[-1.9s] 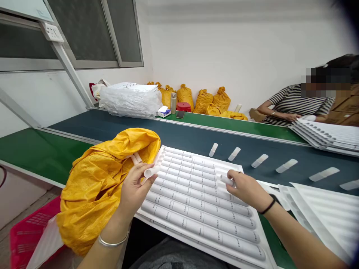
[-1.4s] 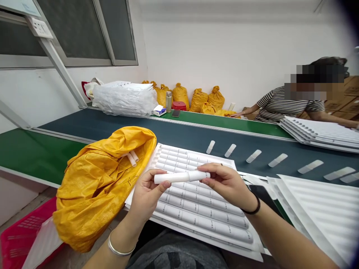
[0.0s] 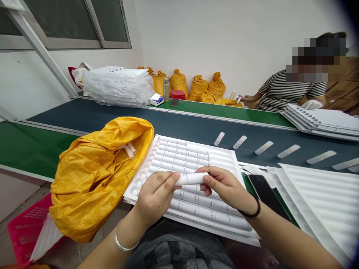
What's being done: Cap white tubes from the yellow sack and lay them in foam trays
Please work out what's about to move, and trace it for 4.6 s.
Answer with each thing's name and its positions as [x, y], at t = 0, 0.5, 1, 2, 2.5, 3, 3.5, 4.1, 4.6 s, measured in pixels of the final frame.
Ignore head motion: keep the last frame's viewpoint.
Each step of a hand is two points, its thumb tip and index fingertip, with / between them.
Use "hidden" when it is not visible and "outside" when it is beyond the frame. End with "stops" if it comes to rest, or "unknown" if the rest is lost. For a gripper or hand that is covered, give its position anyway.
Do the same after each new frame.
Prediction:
plain white tube: [181, 180] [195, 136] [243, 147] stops
white printed cap: [197, 179] [204, 135] [250, 141] stops
plain white tube: hidden hidden [133, 148] [165, 176] [170, 181] [170, 175] [202, 139] [226, 145] [226, 145]
white printed cap: hidden hidden hidden [189, 176] [187, 177] [185, 176] [205, 131] [232, 138] [232, 138]
plain white tube: hidden hidden hidden hidden hidden hidden hidden [140, 148] [180, 176]
white printed cap: hidden hidden hidden hidden hidden hidden hidden [201, 146] [189, 175]
left hand: [174, 185]/[183, 174] [142, 157]/[143, 149] [136, 153]/[136, 152] [166, 179]/[163, 170] [165, 186]/[170, 173] [164, 186]/[164, 164] [132, 157]/[134, 152] [144, 151]/[143, 143] [179, 185]/[181, 162]
right hand: [202, 176]/[194, 176] [195, 144]/[194, 141] [218, 145]/[217, 147] [200, 177]/[190, 167] [196, 175]/[188, 169] [189, 174]/[185, 169] [200, 134]/[202, 135] [204, 149]/[201, 146] [197, 182]/[188, 171]

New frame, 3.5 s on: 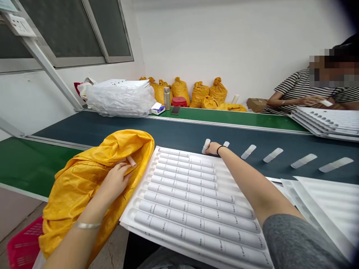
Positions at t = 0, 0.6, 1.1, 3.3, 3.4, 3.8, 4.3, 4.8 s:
plain white tube: [205, 149] [238, 166] stops
white printed cap: [208, 142] [246, 159] stops
plain white tube: hidden [137, 165] [181, 201] [215, 158] stops
white printed cap: hidden [205, 159] [190, 209] [222, 155] stops
plain white tube: hidden hidden hidden hidden [120, 167] outside hidden hidden
left hand: [131, 173]/[133, 167] [141, 170]/[141, 161] [179, 216]/[179, 193] unknown
right hand: [203, 144]/[205, 145] [207, 164]/[204, 160] [201, 215]/[188, 203] [201, 163]/[199, 160] [202, 161]/[201, 157] [188, 201]/[184, 190] [209, 225]/[195, 212] [204, 214]/[195, 202]

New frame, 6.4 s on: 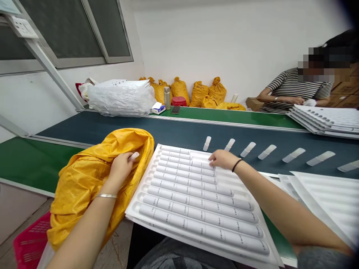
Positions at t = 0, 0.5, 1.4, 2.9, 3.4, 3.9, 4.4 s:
plain white tube: [134, 156] [160, 189] [178, 201] [208, 150] stops
white printed cap: [208, 162] [191, 181] [199, 191] [210, 140] stops
white printed cap: hidden hidden hidden [196, 163] [182, 182] [191, 182] [190, 185]
left hand: [137, 160]/[135, 157] [161, 192]/[161, 181] [170, 209]/[178, 195] unknown
right hand: [211, 162]/[210, 162] [195, 189]/[189, 178] [207, 196]/[196, 189] [201, 165]/[199, 164] [189, 185]/[183, 175] [197, 189]/[192, 177] [195, 184]/[188, 177]

